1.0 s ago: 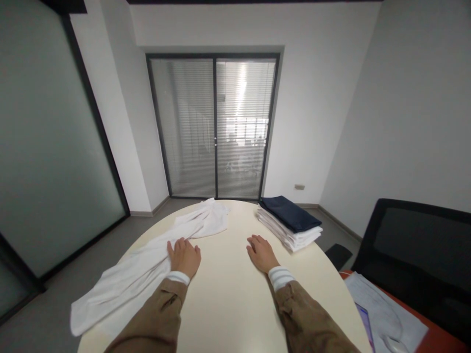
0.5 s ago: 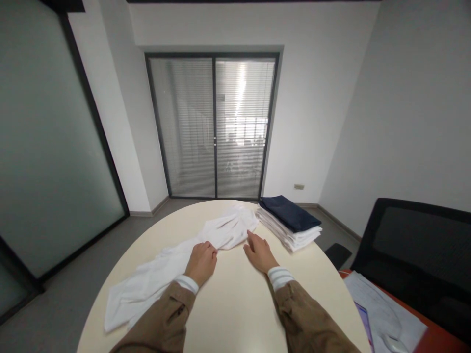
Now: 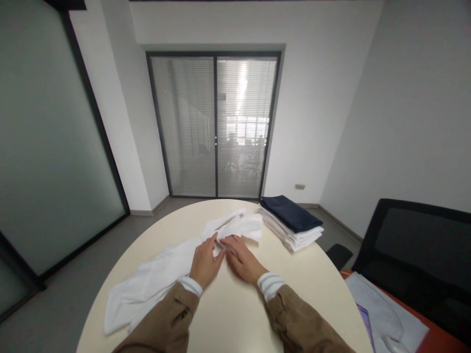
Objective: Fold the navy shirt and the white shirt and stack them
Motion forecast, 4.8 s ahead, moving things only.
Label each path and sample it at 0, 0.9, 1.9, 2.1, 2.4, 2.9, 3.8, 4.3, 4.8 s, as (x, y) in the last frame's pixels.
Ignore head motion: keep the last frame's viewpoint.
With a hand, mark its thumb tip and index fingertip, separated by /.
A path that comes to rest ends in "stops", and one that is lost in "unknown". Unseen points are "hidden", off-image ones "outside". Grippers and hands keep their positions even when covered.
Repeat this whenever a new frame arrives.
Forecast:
white long-sleeved shirt: (180, 259) (178, 261) (185, 249) (206, 251) (206, 252) (212, 252) (214, 248) (216, 259) (218, 259)
left hand: (222, 249)/(219, 235) (212, 252)/(209, 238) (204, 249)/(204, 249) (204, 241)/(204, 249) (200, 235)/(203, 242) (206, 236)/(209, 248) (161, 235)/(168, 236) (208, 251)/(211, 236) (210, 257)/(210, 244)
right hand: (232, 255)/(221, 241) (245, 240)/(243, 241) (239, 250)/(243, 238) (237, 250)/(241, 239) (231, 251)/(233, 231) (227, 256)/(222, 252) (256, 239)/(255, 238) (230, 257)/(227, 238) (252, 234)/(247, 231)

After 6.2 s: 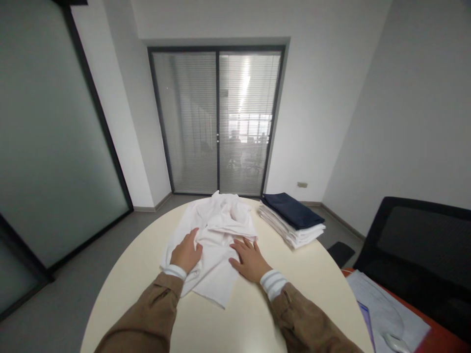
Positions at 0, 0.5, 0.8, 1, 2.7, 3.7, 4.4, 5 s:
white long-sleeved shirt: (214, 245) (214, 236) (216, 235) (219, 239) (223, 229) (223, 233) (224, 237) (222, 239)
left hand: (198, 243)/(198, 230) (220, 270)/(224, 257) (219, 258)/(221, 252) (215, 254)/(218, 246) (210, 253)/(212, 235) (213, 240)/(214, 236) (214, 246)/(212, 234) (199, 245)/(199, 233)
right hand: (231, 261)/(230, 247) (239, 249)/(241, 244) (238, 242)/(239, 242) (243, 238)/(245, 234) (270, 228)/(262, 225) (267, 225)/(259, 224) (263, 226)/(253, 229) (262, 227)/(253, 230)

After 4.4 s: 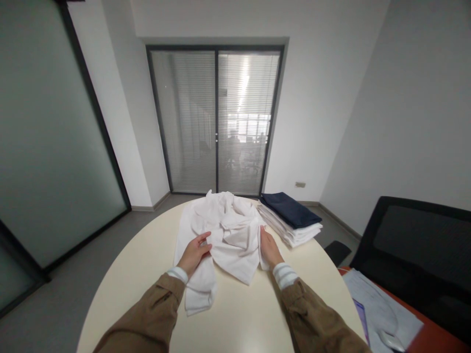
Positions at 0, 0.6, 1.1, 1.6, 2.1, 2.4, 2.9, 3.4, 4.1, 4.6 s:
white long-sleeved shirt: (222, 237) (221, 239) (220, 240) (220, 240) (221, 237) (221, 236) (220, 236) (220, 245) (220, 255) (220, 259)
left hand: (213, 245)/(211, 233) (198, 245)/(198, 233) (184, 236)/(183, 230) (193, 240)/(189, 231) (206, 243)/(206, 243) (222, 285)/(226, 265) (217, 273)/(222, 271) (223, 280)/(220, 285) (204, 278)/(206, 251) (206, 261)/(208, 257)
right hand: (261, 226)/(251, 229) (261, 227)/(251, 230) (255, 253)/(264, 258) (254, 243)/(259, 251) (232, 275)/(229, 269) (237, 253)/(235, 253) (237, 252)/(236, 252) (234, 262)/(234, 260) (228, 310)/(221, 269) (218, 298)/(213, 288)

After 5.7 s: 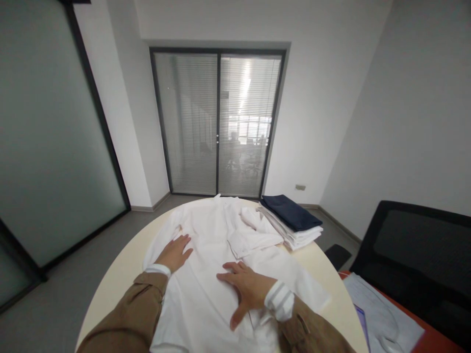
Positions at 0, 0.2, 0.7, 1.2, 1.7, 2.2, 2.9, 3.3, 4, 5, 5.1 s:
white long-sleeved shirt: (215, 265) (214, 265) (210, 265) (225, 259) (225, 270) (227, 271) (227, 272) stops
right hand: (235, 338)/(217, 276) (232, 336)/(215, 275) (218, 331)/(210, 273) (206, 324)/(205, 272) (236, 275)/(231, 257) (255, 256)/(258, 258) (266, 243)/(273, 233) (257, 249)/(252, 231) (260, 253)/(259, 247) (258, 251)/(260, 250) (263, 248)/(265, 243)

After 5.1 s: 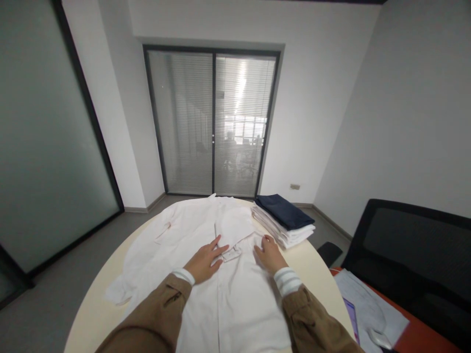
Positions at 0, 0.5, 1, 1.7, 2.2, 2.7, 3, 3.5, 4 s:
white long-sleeved shirt: (222, 275) (221, 277) (221, 280) (221, 279) (218, 286) (220, 280) stops
left hand: (220, 261)/(228, 247) (220, 266)/(227, 243) (221, 266)/(221, 239) (222, 266)/(221, 240) (226, 271)/(225, 244) (220, 264)/(222, 242) (220, 265)/(220, 242) (222, 266)/(220, 245) (222, 265)/(220, 247)
right hand: (256, 247)/(259, 242) (258, 249)/(263, 238) (271, 252)/(277, 250) (266, 246)/(266, 241) (249, 268)/(252, 248) (244, 242)/(245, 235) (242, 244)/(243, 238) (242, 237)/(245, 242) (252, 231)/(253, 226)

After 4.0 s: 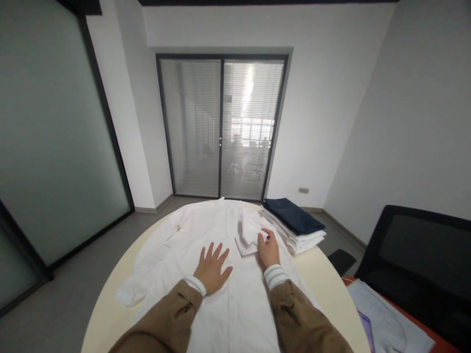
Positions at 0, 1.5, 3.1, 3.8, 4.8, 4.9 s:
white long-sleeved shirt: (230, 285) (225, 288) (223, 277) (218, 277) stops
left hand: (231, 269)/(229, 250) (234, 264)/(232, 246) (212, 241)/(214, 236) (182, 246)/(180, 244) (208, 254)/(206, 239) (213, 257)/(215, 239)
right hand: (261, 235)/(262, 231) (252, 241)/(250, 247) (251, 240)/(251, 241) (259, 246)/(257, 240) (266, 237)/(258, 242) (262, 238)/(258, 245)

